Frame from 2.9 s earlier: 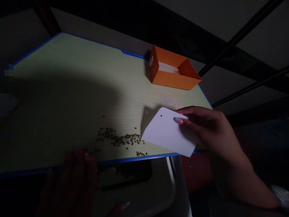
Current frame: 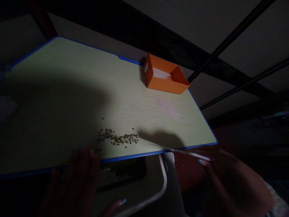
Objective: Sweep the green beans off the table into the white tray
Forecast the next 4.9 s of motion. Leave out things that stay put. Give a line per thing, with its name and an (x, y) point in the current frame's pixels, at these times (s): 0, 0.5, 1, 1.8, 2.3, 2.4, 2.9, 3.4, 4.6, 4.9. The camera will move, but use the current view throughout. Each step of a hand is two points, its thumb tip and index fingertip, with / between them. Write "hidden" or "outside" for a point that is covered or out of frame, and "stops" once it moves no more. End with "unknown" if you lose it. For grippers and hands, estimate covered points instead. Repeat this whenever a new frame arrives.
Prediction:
white plastic scraper: (181, 151) (165, 164) (163, 168) (162, 151) (159, 154) (160, 157) (155, 148) (162, 119) (147, 141) (151, 147)
pile of green beans: (118, 138) (118, 138) (118, 138) (118, 138) (118, 138) (118, 138) (118, 138) (118, 138) (110, 137) (111, 138)
left hand: (111, 192)/(97, 163) (111, 186)/(97, 159) unknown
right hand: (200, 164)/(193, 155) (188, 183)/(172, 179) (187, 186)/(168, 180) (181, 170)/(167, 159) (176, 173)/(163, 162) (176, 172)/(163, 163) (170, 166)/(157, 155) (171, 132)/(163, 124) (163, 140)/(152, 145) (168, 148)/(157, 151)

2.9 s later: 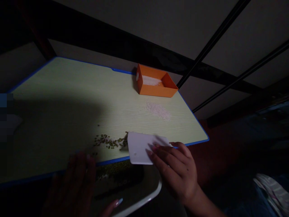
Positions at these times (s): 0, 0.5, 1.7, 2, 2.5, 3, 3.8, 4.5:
white plastic scraper: (147, 148) (153, 122) (138, 142) (142, 147) (157, 142) (172, 132) (152, 125) (148, 127)
left hand: (109, 193)/(94, 165) (108, 195)/(94, 166) (115, 197)/(92, 165) (114, 197)/(92, 166) (115, 196)/(92, 165) (115, 195)/(95, 164) (114, 204)/(97, 168) (113, 203)/(97, 167)
right hand: (160, 162)/(149, 154) (162, 132)/(154, 126) (153, 140)/(143, 145) (157, 146)/(148, 151) (173, 141)/(164, 141) (183, 126)/(183, 118) (161, 113)/(152, 110) (157, 115)/(147, 113)

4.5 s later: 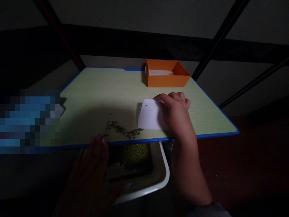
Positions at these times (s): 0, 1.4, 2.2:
white plastic scraper: (154, 115) (158, 123) (158, 121)
right hand: (162, 103)/(152, 102) (166, 110)/(154, 109) (169, 110)/(159, 107)

